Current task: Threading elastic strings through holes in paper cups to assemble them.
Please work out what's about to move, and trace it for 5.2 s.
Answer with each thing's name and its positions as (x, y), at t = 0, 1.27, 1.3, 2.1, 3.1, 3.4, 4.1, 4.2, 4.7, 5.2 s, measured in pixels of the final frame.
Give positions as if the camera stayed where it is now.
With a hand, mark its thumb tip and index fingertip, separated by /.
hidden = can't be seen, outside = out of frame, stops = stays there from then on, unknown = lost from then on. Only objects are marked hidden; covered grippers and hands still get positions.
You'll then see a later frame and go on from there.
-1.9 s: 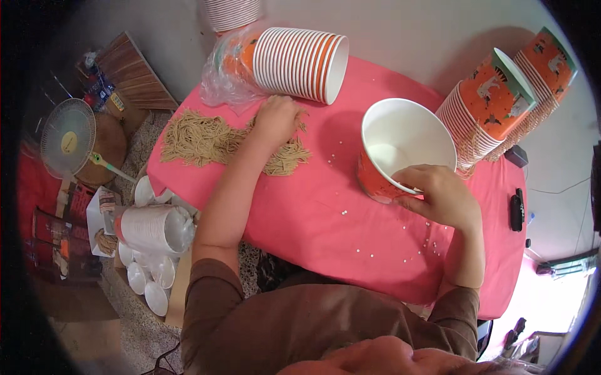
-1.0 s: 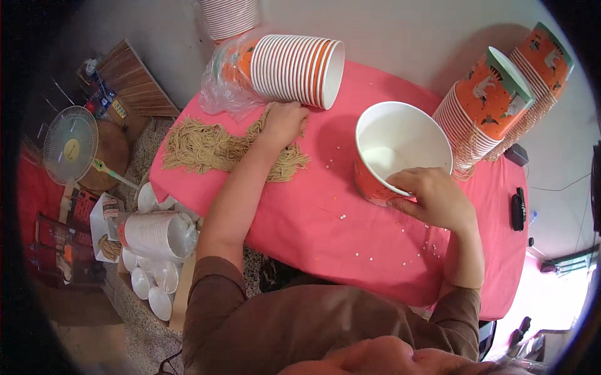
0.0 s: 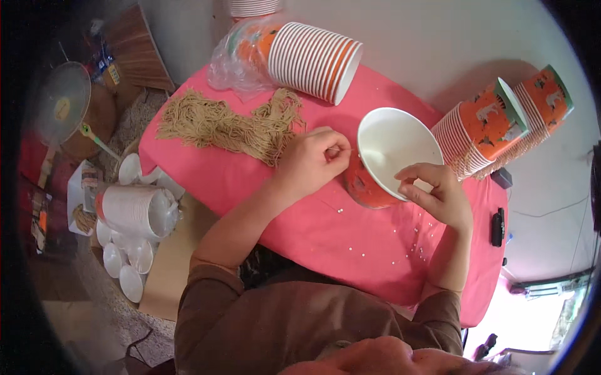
tan elastic string: (353, 153) (359, 151) (359, 152) (376, 164) (384, 189) (385, 189) (386, 186) (388, 186) (387, 187) (392, 195)
left hand: (346, 154)/(343, 149) (333, 154)/(338, 149) (333, 155)/(338, 150) (337, 147)/(346, 142) (351, 146)/(357, 148) (352, 148)/(357, 149) (348, 147)/(354, 150) (353, 150)/(357, 151) (351, 151)/(349, 149) (347, 144)/(348, 144)
right hand: (401, 194)/(401, 181) (462, 151)/(463, 149) (472, 154)/(472, 151) (412, 174)/(410, 163) (372, 134)/(366, 121) (373, 139)/(371, 132) (363, 148)/(369, 139) (363, 147)/(369, 139) (360, 145)/(368, 153) (360, 154)/(364, 139)

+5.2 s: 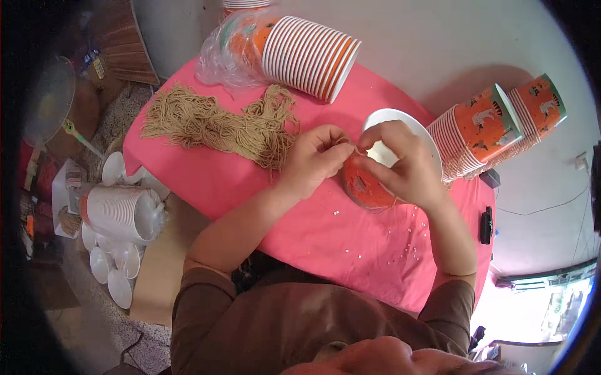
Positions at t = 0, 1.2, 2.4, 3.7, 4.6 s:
orange patterned paper cup with white interior: (390, 164) (389, 164) (390, 161) (393, 157) (396, 151)
tan elastic string: (394, 200) (398, 200) (362, 166) (355, 179) (343, 193)
left hand: (348, 146)/(349, 146) (348, 148)/(356, 150) (351, 161)/(349, 161) (356, 177)/(357, 183) (360, 152)/(361, 156)
right hand: (363, 158)/(369, 143) (372, 153)/(373, 146) (371, 192)/(374, 178) (360, 211)/(361, 206) (337, 233)/(340, 230)

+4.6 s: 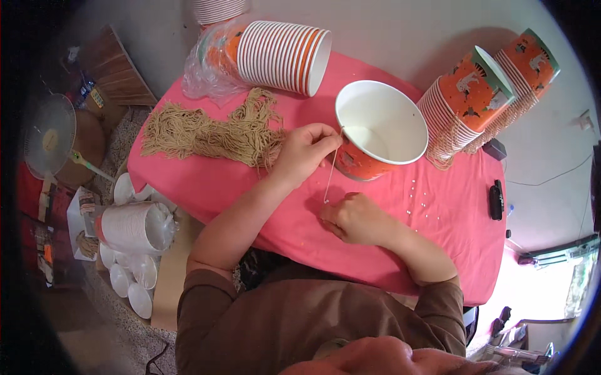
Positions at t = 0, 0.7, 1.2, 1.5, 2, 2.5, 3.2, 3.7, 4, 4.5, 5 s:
orange patterned paper cup with white interior: (377, 131) (384, 130) (389, 129) (393, 127) (393, 123) (365, 138) (391, 142) (391, 142) (391, 142) (410, 139) (416, 142)
tan elastic string: (330, 181) (326, 182) (330, 181) (340, 170) (434, 135) (437, 145) (430, 140) (379, 116) (388, 130) (418, 131) (423, 131)
left hand: (338, 138)/(341, 142) (349, 136)/(348, 138) (357, 131)/(354, 135) (348, 121)/(347, 122) (394, 167)/(398, 143) (341, 97)/(341, 88) (372, 172)/(377, 174) (392, 166)/(393, 160) (378, 173)/(380, 164) (364, 174)/(372, 166) (360, 179)/(372, 169)
right hand: (331, 223)/(334, 219) (318, 233)/(321, 229) (319, 227)/(321, 225) (341, 210)/(339, 208) (468, 145)/(459, 151) (462, 154)/(456, 151) (470, 126)/(461, 125) (408, 169)/(403, 145) (407, 161)/(407, 157) (401, 170)/(403, 166) (397, 175)/(399, 171)

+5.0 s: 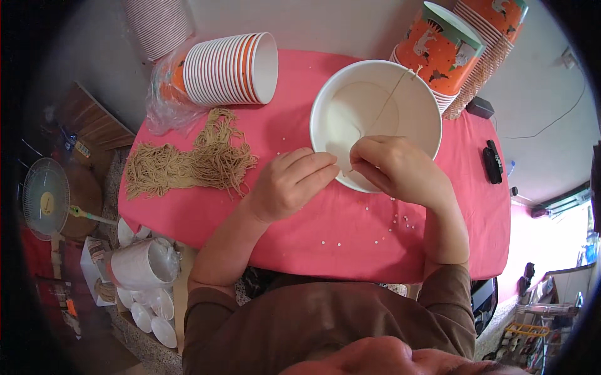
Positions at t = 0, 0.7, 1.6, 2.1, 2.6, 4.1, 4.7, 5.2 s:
orange patterned paper cup with white interior: (374, 127) (374, 127) (372, 128) (363, 125) (356, 123) (351, 135) (344, 136) (340, 138)
tan elastic string: (381, 112) (380, 112) (379, 113) (365, 114) (359, 112) (332, 143) (339, 130) (340, 144)
left hand: (323, 181)/(332, 168) (323, 182)/(334, 167) (326, 179)/(335, 165) (329, 168)/(323, 158) (311, 144)/(304, 142) (329, 151)/(334, 149) (317, 142)/(324, 145) (317, 155)/(321, 150)
right hand: (363, 167)/(364, 163) (361, 170)/(361, 164) (355, 176)/(352, 170) (355, 173)/(352, 162) (357, 150)/(354, 140) (324, 128)/(316, 117) (340, 150)/(343, 143) (355, 144)/(364, 140)

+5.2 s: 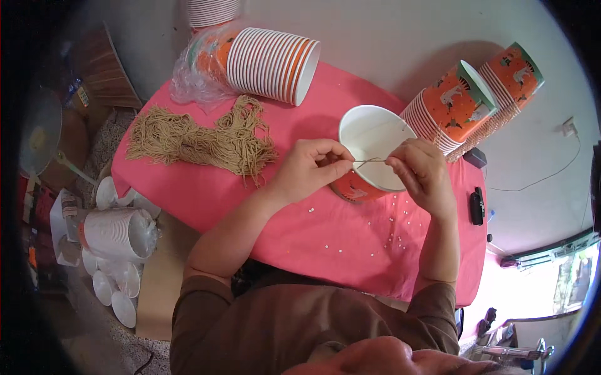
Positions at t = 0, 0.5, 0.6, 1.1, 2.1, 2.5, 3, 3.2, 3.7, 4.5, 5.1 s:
tan elastic string: (372, 160) (356, 163) (355, 162) (351, 158) (355, 165) (361, 159) (383, 135) (383, 135) (370, 157) (371, 172) (375, 170)
left hand: (348, 165)/(350, 161) (349, 168)/(355, 167) (352, 170)/(356, 165) (345, 161)/(344, 154) (347, 163)/(348, 157) (342, 159)/(343, 153) (341, 158)/(345, 161) (341, 159)/(346, 162) (350, 169)/(353, 167) (352, 175)/(356, 172) (339, 192)/(342, 186)
right hand: (387, 163)/(395, 161) (355, 163)/(373, 163) (354, 163)/(373, 163) (353, 154)/(363, 162) (357, 157)/(358, 160) (355, 171)/(357, 158) (358, 172)/(358, 161) (357, 172)/(359, 163) (369, 175)/(373, 167) (373, 193)/(379, 184) (372, 203)/(376, 185)

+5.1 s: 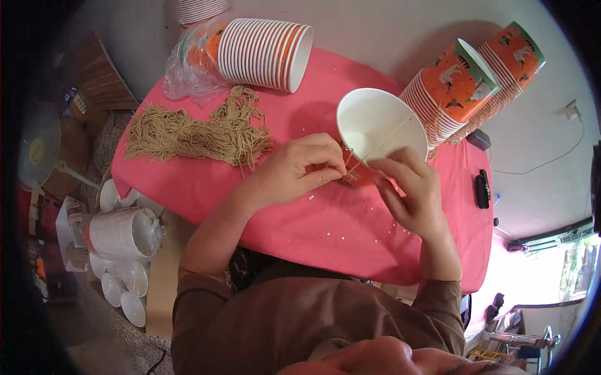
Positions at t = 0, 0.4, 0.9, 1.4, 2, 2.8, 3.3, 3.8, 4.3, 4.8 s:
orange patterned paper cup with white interior: (377, 139) (377, 140) (377, 140) (377, 140) (375, 136) (381, 137) (387, 136) (390, 136) (390, 135) (375, 146)
tan elastic string: (373, 153) (370, 161) (387, 148) (390, 146) (378, 156) (398, 156) (384, 170) (385, 168) (400, 166) (386, 146)
left hand: (337, 177)/(339, 171) (321, 165)/(319, 160) (346, 171)/(348, 170) (347, 171)/(351, 173) (340, 148)/(340, 149) (355, 161)/(355, 163) (353, 145)/(351, 148) (355, 143)/(352, 148) (346, 131)/(359, 119) (332, 132)/(335, 124)
right hand: (372, 188)/(374, 169) (359, 178)/(365, 171) (365, 184)/(363, 176) (364, 188)/(361, 176) (380, 188)/(378, 179) (365, 186)/(363, 177) (364, 194)/(360, 188) (363, 200)/(367, 196) (380, 194)/(378, 186) (411, 186)/(429, 148)

